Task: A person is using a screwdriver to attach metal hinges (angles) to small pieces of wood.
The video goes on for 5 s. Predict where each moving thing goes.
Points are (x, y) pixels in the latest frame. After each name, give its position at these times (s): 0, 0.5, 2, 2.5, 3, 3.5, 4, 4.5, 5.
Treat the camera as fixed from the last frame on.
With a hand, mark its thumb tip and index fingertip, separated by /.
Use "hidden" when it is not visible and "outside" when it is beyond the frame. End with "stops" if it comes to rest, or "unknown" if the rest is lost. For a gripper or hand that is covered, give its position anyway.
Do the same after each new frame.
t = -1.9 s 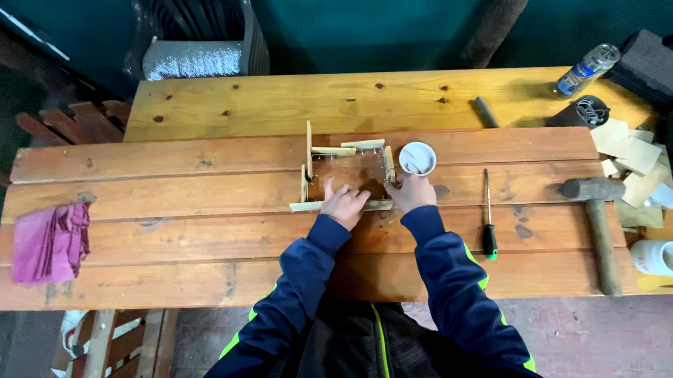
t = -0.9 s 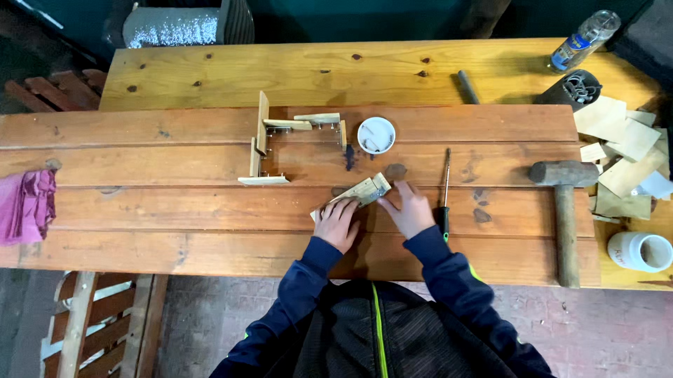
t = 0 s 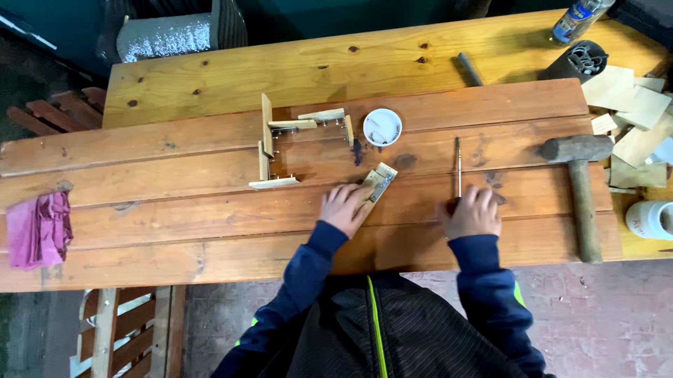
screwdriver with green and black handle: (457, 187) (466, 215) (384, 173) (384, 178) (405, 187) (466, 194) (467, 195) (446, 175) (422, 176)
long wooden slat with holes: (365, 196) (369, 188) (369, 200) (371, 199) (371, 197) (375, 198) (371, 197) (376, 178) (373, 189)
metal angle bracket: (380, 187) (380, 176) (385, 179) (384, 178) (385, 176) (385, 176) (385, 178) (387, 172) (385, 187)
left hand: (366, 208)/(365, 190) (374, 195)/(376, 193) (380, 194)/(379, 190) (381, 192)/(381, 189) (382, 190)/(377, 190) (381, 189)/(373, 189) (387, 138)/(392, 125) (393, 200)/(392, 177) (381, 190)/(374, 190)
right hand: (439, 213)/(468, 194) (477, 213)/(490, 201) (403, 185)/(389, 181) (393, 190)/(386, 173) (403, 194)/(406, 179) (477, 209)/(503, 218) (479, 206)/(497, 197) (445, 170)/(468, 158) (418, 173)/(436, 162)

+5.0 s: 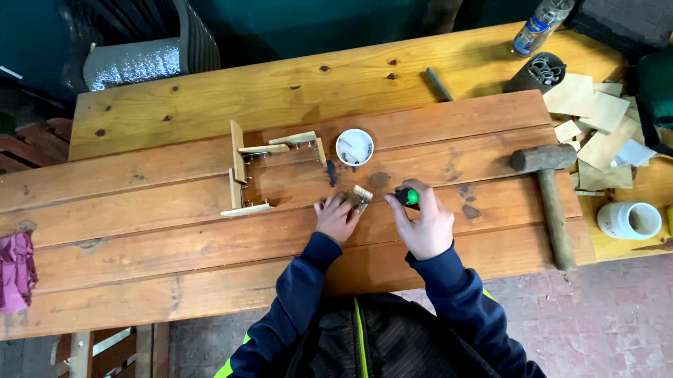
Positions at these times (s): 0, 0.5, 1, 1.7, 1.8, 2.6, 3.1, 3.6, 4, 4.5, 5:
screwdriver with green and black handle: (392, 197) (388, 203) (368, 201) (363, 211) (362, 209) (395, 209) (447, 216) (443, 213) (422, 213) (416, 217) (409, 222)
long wooden slat with holes: (350, 208) (341, 212) (341, 211) (341, 209) (342, 208) (339, 211) (337, 221) (344, 211) (339, 223) (337, 227) (334, 231)
metal angle bracket: (362, 205) (359, 207) (359, 207) (358, 204) (358, 204) (355, 207) (350, 213) (354, 211) (354, 214) (352, 215) (356, 210)
left hand: (358, 208)/(352, 208) (360, 211)/(347, 217) (357, 211)/(346, 217) (358, 211)/(349, 215) (358, 210)/(349, 215) (359, 211)/(347, 215) (342, 175)/(339, 174) (349, 221)/(336, 184) (339, 245)/(322, 214) (337, 247)/(319, 220) (337, 252)/(320, 226)
right hand: (388, 196)/(404, 184) (384, 202)/(398, 192) (369, 189)/(390, 191) (371, 216)/(366, 200) (368, 214)/(366, 198) (412, 216)/(405, 201) (470, 229)/(472, 217) (459, 226)/(460, 217) (433, 228)/(440, 219) (368, 223)/(379, 193) (364, 206)/(372, 203)

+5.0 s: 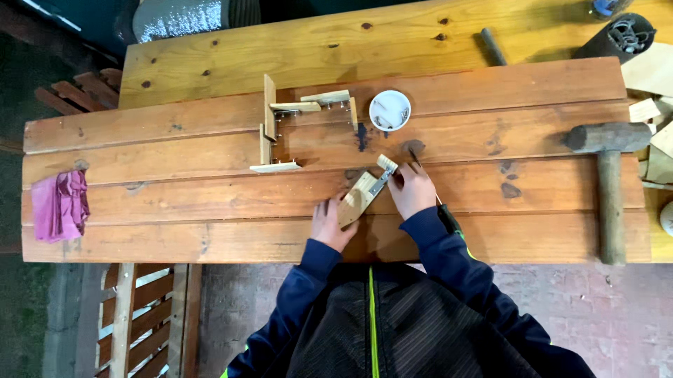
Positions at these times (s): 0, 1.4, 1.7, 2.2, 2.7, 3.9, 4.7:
screwdriver with green and black handle: (436, 200) (436, 200) (436, 200) (439, 194) (405, 178) (383, 167) (368, 173)
long wooden slat with holes: (355, 200) (507, 126) stops
small wooden block: (387, 164) (388, 165) (385, 167) (384, 168) (367, 195) stops
metal angle bracket: (381, 182) (379, 181) (382, 175) (382, 187) (373, 201) stops
left hand: (357, 222)/(343, 194) (442, 261)/(458, 244) (383, 182)/(385, 170) (389, 179)/(389, 158) (373, 194)/(365, 179) (367, 184)/(369, 159) (367, 187)/(371, 161)
right hand: (390, 178)/(399, 176) (512, 154)/(522, 154) (493, 163)/(521, 158) (449, 210)/(456, 195) (402, 177)/(422, 158) (381, 162)/(392, 153) (372, 185)/(366, 164)

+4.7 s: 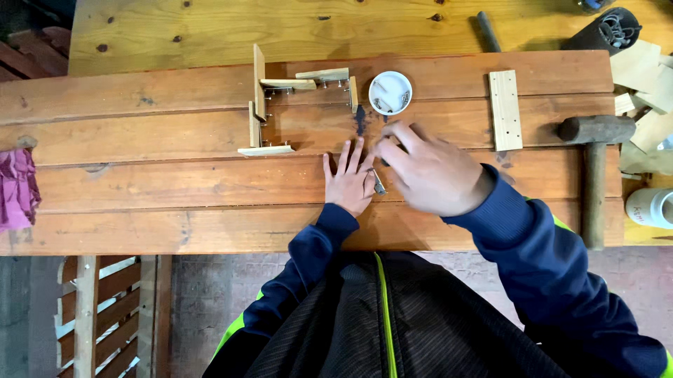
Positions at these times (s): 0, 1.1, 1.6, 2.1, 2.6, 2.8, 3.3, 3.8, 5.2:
screwdriver with green and black handle: (387, 160) (422, 164) (499, 181) (541, 171) (450, 164) (422, 158) (398, 145) (397, 144) (388, 154)
metal angle bracket: (379, 183) (379, 184) (383, 184) (382, 189) (372, 164) (373, 163) (370, 164) stops
left hand: (370, 172)/(375, 146) (375, 173)/(365, 172) (407, 112)/(399, 106) (373, 213)/(379, 181) (376, 180)/(362, 151) (368, 174)/(367, 154) (365, 170)/(368, 162) stops
right hand: (390, 173)/(385, 150) (427, 166)/(428, 162) (497, 189)/(507, 184) (526, 179)/(544, 168) (433, 159)/(452, 141) (400, 156)/(414, 136) (389, 151)/(402, 132) (397, 130)/(424, 144) (400, 161)/(386, 139)

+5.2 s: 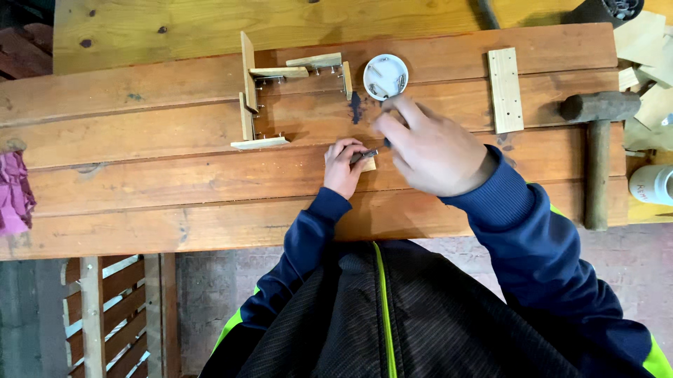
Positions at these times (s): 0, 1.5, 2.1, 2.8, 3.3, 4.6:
screwdriver with green and black handle: (387, 143) (465, 149) (409, 146) (409, 155) stops
small wooden block: (367, 164) (372, 164) (358, 161) hidden hidden (503, 95)
metal angle bracket: (367, 154) (373, 152) (340, 178) (194, 109) (182, 100) (179, 95)
left hand: (367, 158)/(365, 152) (371, 160)/(382, 151) (338, 179)/(336, 171) (193, 121)/(193, 121) (185, 111)/(177, 114) (395, 184)/(397, 164)
right hand: (400, 148)/(384, 125) (486, 166)/(504, 167) (386, 179)/(395, 161) (214, 103)/(217, 100) (196, 83)/(199, 82) (492, 100)/(511, 93)

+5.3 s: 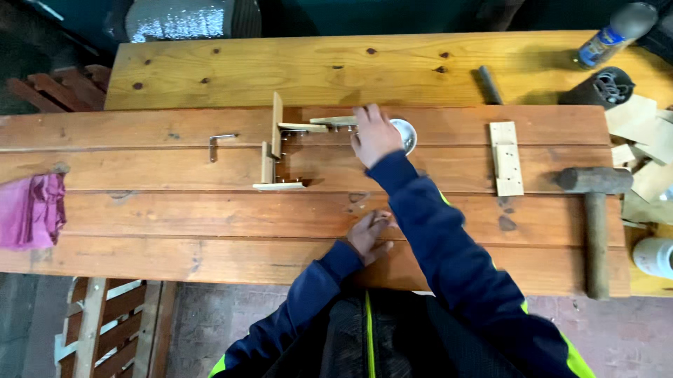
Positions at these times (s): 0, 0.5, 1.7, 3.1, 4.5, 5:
screwdriver with green and black handle: (417, 213) (417, 213) (417, 213) (377, 196) hidden hidden
L-shaped pair of wood pieces joined by a bracket: (341, 123) (352, 124) (351, 209) stops
left hand: (394, 244)/(394, 226) (378, 236)/(379, 218) (342, 212)/(322, 191) (371, 231)/(361, 200) stops
right hand: (354, 139)/(356, 115) (351, 132)/(359, 129) (368, 227)/(379, 204) (373, 195)/(382, 184) (353, 200)/(346, 182) (358, 200)/(346, 187)

